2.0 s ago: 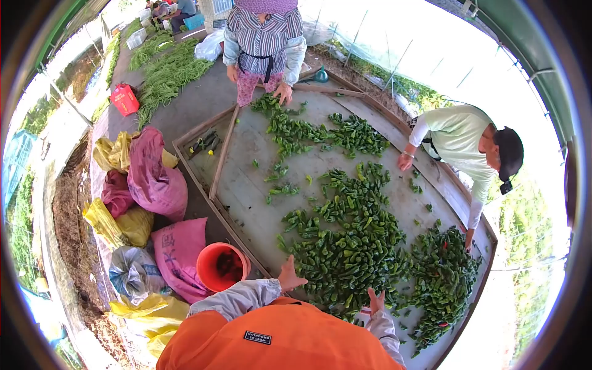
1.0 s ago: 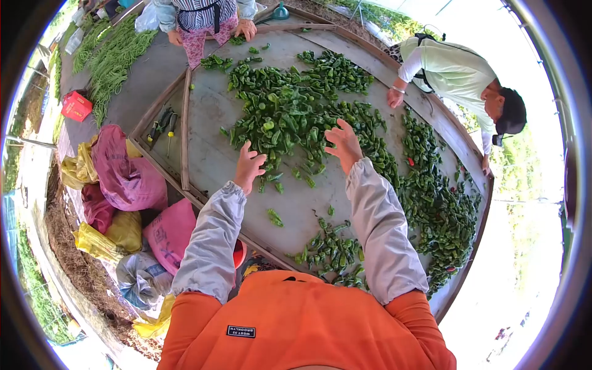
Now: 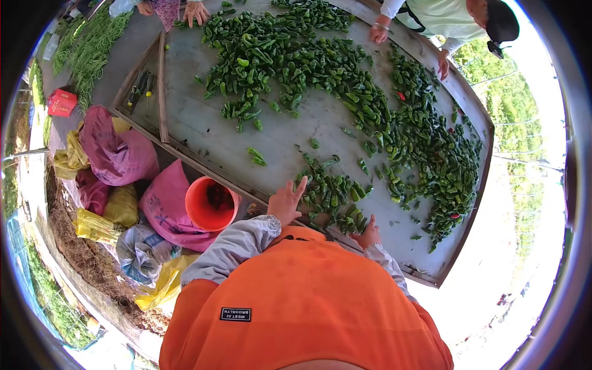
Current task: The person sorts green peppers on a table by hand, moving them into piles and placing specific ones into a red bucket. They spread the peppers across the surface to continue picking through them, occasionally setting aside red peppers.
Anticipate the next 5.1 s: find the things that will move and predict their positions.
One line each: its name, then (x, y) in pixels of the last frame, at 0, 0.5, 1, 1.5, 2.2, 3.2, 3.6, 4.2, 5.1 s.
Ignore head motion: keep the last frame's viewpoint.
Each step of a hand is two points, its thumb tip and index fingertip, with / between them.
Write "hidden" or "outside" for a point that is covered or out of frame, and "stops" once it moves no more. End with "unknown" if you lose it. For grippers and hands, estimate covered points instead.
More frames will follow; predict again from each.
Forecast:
small bunch of green peppers: (328, 196) (306, 154) (272, 111) (272, 111) (272, 111) (272, 111) (272, 111) (272, 111) hidden
small dark green pepper: (416, 237) (416, 237) (416, 237) (416, 237) (416, 237) (416, 237) (416, 237) (366, 241) hidden
small green pepper: hidden (312, 215) (312, 215) (312, 215) (312, 215) (312, 215) (312, 215) (311, 213) (315, 177)
left hand: (297, 214)/(305, 177) (291, 183)/(296, 153) (250, 167)/(248, 166) (262, 183)/(259, 176) (267, 192)/(264, 185) (277, 156)/(274, 152) (293, 193)/(291, 189) (321, 222)/(309, 214) (297, 206)/(296, 202)
right hand: (351, 237)/(376, 214) (300, 179)/(325, 154) (326, 230)/(324, 232) (337, 179)/(336, 177) (322, 112)/(326, 112) (339, 203)/(337, 202) (362, 287)/(366, 289) (369, 249)/(376, 245) (392, 223)/(393, 221)

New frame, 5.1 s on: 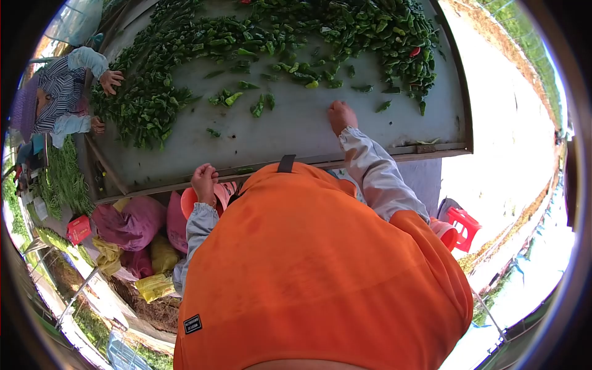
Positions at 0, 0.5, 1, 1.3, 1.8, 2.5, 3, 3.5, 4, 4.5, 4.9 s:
left hand: (210, 167)/(209, 164) (204, 165)/(204, 163) (191, 173)/(192, 171) (189, 179)/(190, 176) (191, 174)/(191, 174) (193, 175)/(193, 174) (193, 175)/(193, 174) (201, 174)/(201, 171) (198, 174)/(199, 172) (197, 174)/(198, 172) (199, 148)/(199, 144)
right hand: (329, 110)/(332, 108) (371, 169)/(370, 166) (252, 62)/(254, 58) (260, 64)/(258, 62) (349, 109)/(349, 101) (246, 52)/(260, 36) (272, 127)/(264, 122) (249, 81)/(249, 76) (225, 96)/(225, 97) (211, 80)/(211, 76) (220, 71)/(221, 75)

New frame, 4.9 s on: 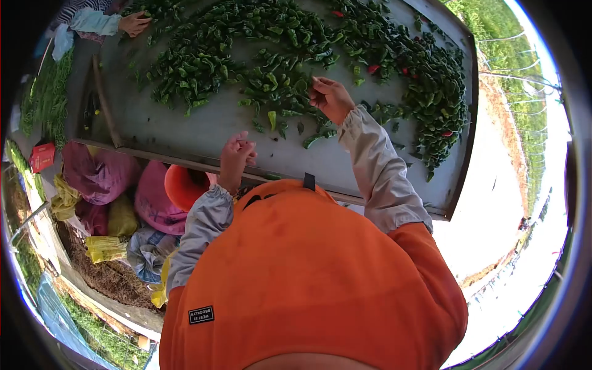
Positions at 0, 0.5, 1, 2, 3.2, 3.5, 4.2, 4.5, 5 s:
green pepper with stem: (312, 83) (345, 158) hidden hidden hidden hidden hidden hidden hidden
small green pepper: hidden hidden hidden hidden hidden hidden (261, 121) (264, 123) (248, 121)
left hand: (251, 143)/(248, 136) (292, 148)/(287, 142) (264, 118)/(257, 107) (269, 115)/(269, 115) (300, 164)/(301, 156) (248, 131)/(244, 128) (252, 127)/(250, 121) (262, 127)/(262, 118) (254, 121)/(246, 121)
right hand: (314, 79)/(311, 83) (349, 157)/(345, 160) (368, 227)/(366, 216) (347, 179)/(344, 174) (330, 177)/(331, 174) (372, 231)/(373, 229) (355, 210)/(356, 211) (355, 209)/(357, 211) (352, 203)/(355, 201)

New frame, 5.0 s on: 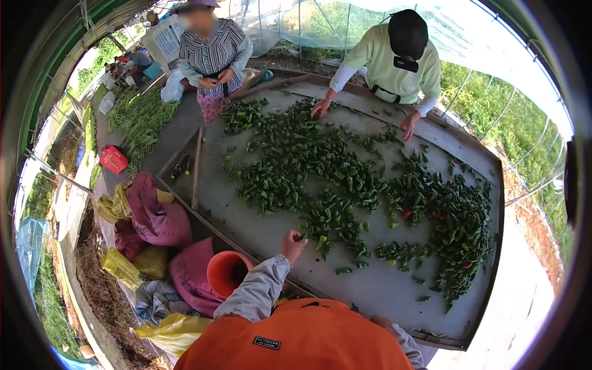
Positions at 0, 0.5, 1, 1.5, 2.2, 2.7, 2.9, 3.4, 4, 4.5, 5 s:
small green pepper: (302, 238) (295, 229) (292, 228) (292, 229) (289, 232) (288, 230) (287, 224) hidden hidden hidden hidden
left hand: (306, 239)/(300, 237) (297, 231)/(291, 229) (298, 229)/(294, 227) (294, 232)/(292, 227) (291, 235)/(288, 232) (289, 233)/(287, 230) (289, 225)/(284, 219) (320, 255)/(324, 248) (316, 234)/(315, 232) (309, 233)/(306, 233) (299, 217)/(299, 214)

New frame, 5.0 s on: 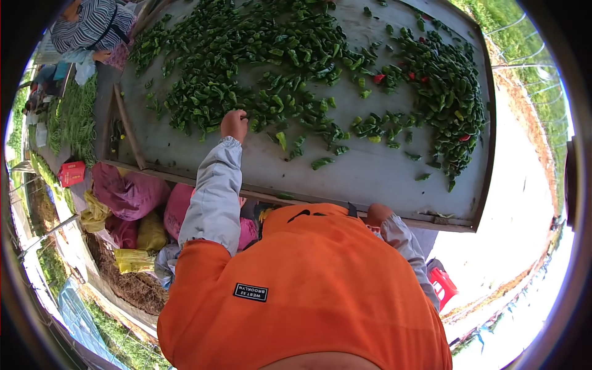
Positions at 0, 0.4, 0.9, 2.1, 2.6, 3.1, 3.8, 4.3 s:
dark green pepper: (244, 116) (245, 113) (341, 178) hidden hidden hidden hidden hidden
left hand: (246, 119)/(244, 116) (246, 118)/(244, 117) (338, 170)/(338, 171) (296, 185)/(298, 184) (279, 182)/(282, 181) (305, 171)/(308, 170) (311, 180)/(312, 178) (299, 182)/(301, 181)
right hand: (363, 224)/(370, 225) (365, 226)/(371, 227) (339, 186)/(342, 174) (438, 179)/(439, 177) (381, 84)/(376, 68) (386, 128)/(388, 124) (398, 138)/(401, 138) (326, 145)/(323, 138)

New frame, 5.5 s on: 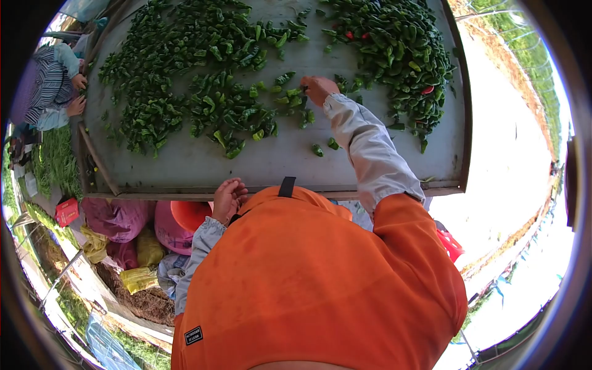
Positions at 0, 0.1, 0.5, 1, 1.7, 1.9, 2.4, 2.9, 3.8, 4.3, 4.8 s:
handful of green peppers: hidden hidden hidden hidden hidden hidden (423, 130) (423, 130) (418, 119) (366, 115) (336, 130)
right hand: (308, 89)/(307, 86) (309, 90)/(308, 87) (363, 127)/(362, 123) (431, 189)/(433, 187) (364, 123)/(373, 106) (340, 121)/(346, 101) (331, 136)/(330, 130) (396, 145)/(401, 141) (426, 117)/(435, 104) (377, 125)/(376, 104) (349, 142)/(351, 132)

